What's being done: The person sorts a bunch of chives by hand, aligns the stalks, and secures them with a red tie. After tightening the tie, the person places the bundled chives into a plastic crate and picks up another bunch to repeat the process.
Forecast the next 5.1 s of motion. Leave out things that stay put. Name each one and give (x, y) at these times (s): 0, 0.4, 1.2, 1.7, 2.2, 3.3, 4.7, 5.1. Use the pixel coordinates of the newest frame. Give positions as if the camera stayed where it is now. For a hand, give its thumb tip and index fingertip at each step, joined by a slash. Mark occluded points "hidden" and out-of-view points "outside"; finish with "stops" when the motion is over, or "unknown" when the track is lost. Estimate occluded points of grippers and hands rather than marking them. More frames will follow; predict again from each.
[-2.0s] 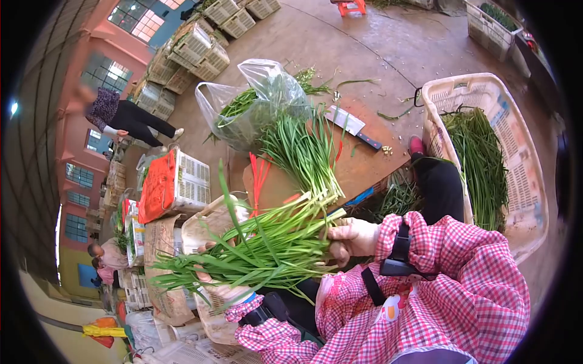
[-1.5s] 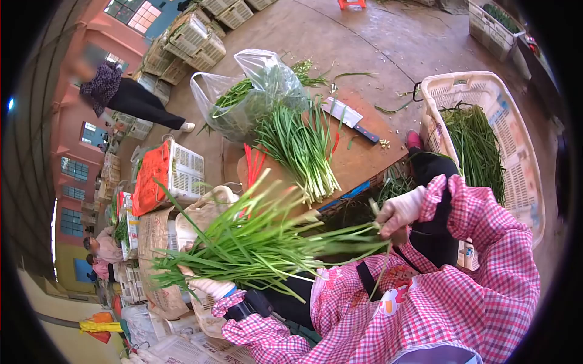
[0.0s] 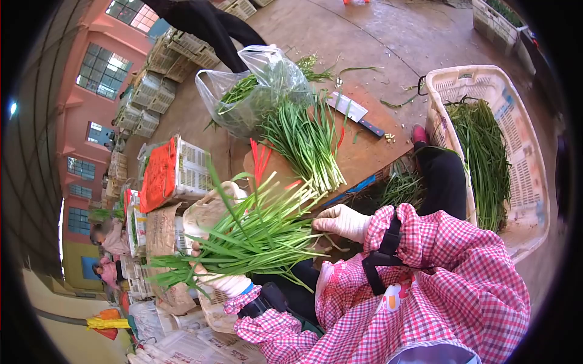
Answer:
bunch of green chives: (246, 244) (239, 245) (244, 246) (244, 245) (250, 252) (247, 251) (238, 262) (243, 264)
left hand: (193, 265)/(190, 250) (188, 273)/(191, 254) (194, 272)/(194, 254) (194, 280)/(193, 261) (195, 276)/(199, 259) (197, 279)/(196, 263) (188, 297)/(182, 276) (189, 289)/(188, 274)
right hand: (313, 227)/(312, 233) (383, 220)/(388, 213) (328, 259)/(327, 266) (343, 256)/(333, 238) (342, 260)/(341, 258) (332, 229)/(333, 223) (382, 232)/(377, 224) (309, 219)/(303, 233)

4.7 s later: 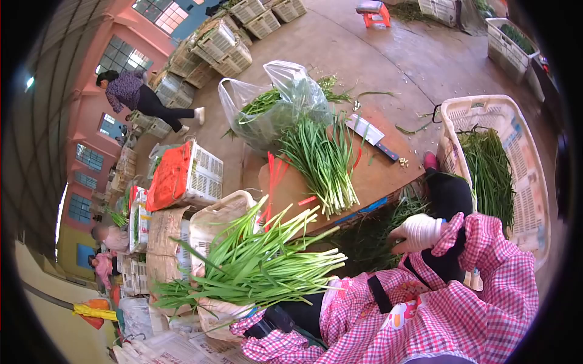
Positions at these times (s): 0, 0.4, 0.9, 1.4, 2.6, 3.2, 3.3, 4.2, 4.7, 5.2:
bunch of green chives: (251, 268) (256, 270) (261, 266) (257, 266) (264, 264) (297, 250) (305, 244) (283, 240) (285, 245) (254, 256)
left hand: (195, 298)/(191, 277) (198, 290)/(199, 275) (201, 289)/(200, 267) (194, 290)/(190, 268) (197, 276)/(204, 270) (262, 250)/(276, 233) (299, 241)/(311, 216) (283, 241)/(289, 229) (289, 253)/(287, 236) (242, 255)/(246, 241)
right hand: (393, 250)/(388, 242) (328, 231)/(321, 244) (416, 254)/(419, 252) (350, 242)/(337, 247) (418, 236)/(421, 231) (393, 172)/(384, 176) (381, 170)/(368, 181) (342, 126)/(333, 138) (282, 233)/(285, 217) (399, 253)/(405, 232)

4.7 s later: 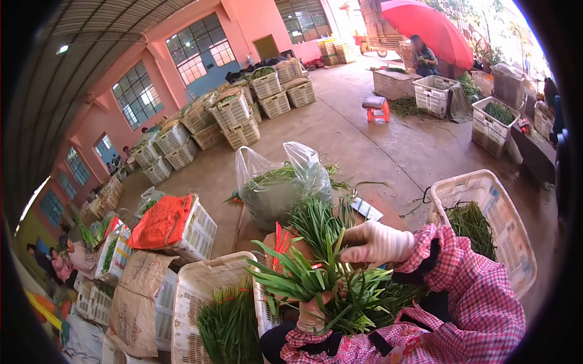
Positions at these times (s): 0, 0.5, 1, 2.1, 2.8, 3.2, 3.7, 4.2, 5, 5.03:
bunch of green chives: (323, 284) (286, 298) (313, 296) (265, 305) (282, 306) (295, 300) (285, 308) (318, 300) (298, 306) (298, 307)
left hand: (328, 290)/(325, 277) (276, 295)/(278, 284) (307, 296)/(312, 284) (211, 313)/(214, 301) (220, 305)/(227, 311) (246, 299)/(251, 303) (223, 310)/(231, 312) (271, 307)/(272, 315) (239, 308)/(243, 312) (237, 308)/(241, 313)
right hand: (346, 257)/(341, 250) (414, 282)/(416, 269) (330, 231)/(323, 235) (356, 202)/(351, 196) (345, 277)/(336, 281) (363, 274)/(353, 281) (409, 280)/(405, 274) (362, 275)/(354, 273) (415, 287)/(411, 286) (418, 288)/(415, 284)

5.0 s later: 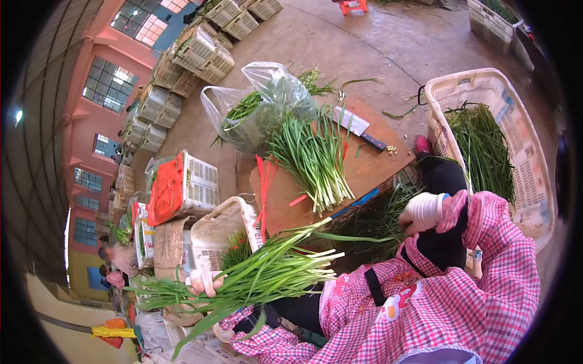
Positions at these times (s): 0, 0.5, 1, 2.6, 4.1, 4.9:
bunch of green chives: (251, 278) (261, 284) (271, 281) hidden (259, 278) (273, 257)
left hand: (188, 294)/(195, 295) (203, 311)/(208, 305) (229, 307)/(236, 300) unknown
right hand: (408, 234)/(405, 226) (351, 254)/(347, 241) (340, 256)/(350, 258) unknown

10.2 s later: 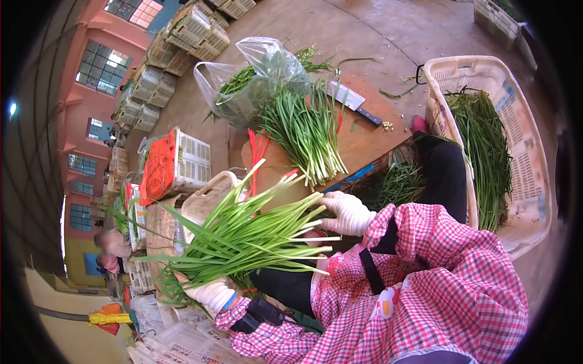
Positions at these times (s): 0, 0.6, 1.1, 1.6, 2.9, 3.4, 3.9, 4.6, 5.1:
bunch of green chives: (241, 241) (252, 242) (255, 247) (237, 241) (237, 252) (248, 245) (248, 239) (254, 229) (240, 230)
left hand: (178, 267)/(182, 252) (193, 273)/(198, 259) (207, 249)/(188, 247) (176, 266)/(177, 250) (199, 264)/(182, 261) (199, 251)/(189, 252) (187, 243)/(183, 245) (189, 228)/(202, 218) (192, 223)/(203, 211)
right hand: (320, 225)/(315, 206) (307, 228)/(301, 221) (343, 228)/(331, 235) (376, 214)/(366, 196) (392, 209)/(389, 201) (347, 225)/(342, 216) (343, 213)/(343, 205) (386, 201)/(383, 204) (356, 235)/(339, 172)

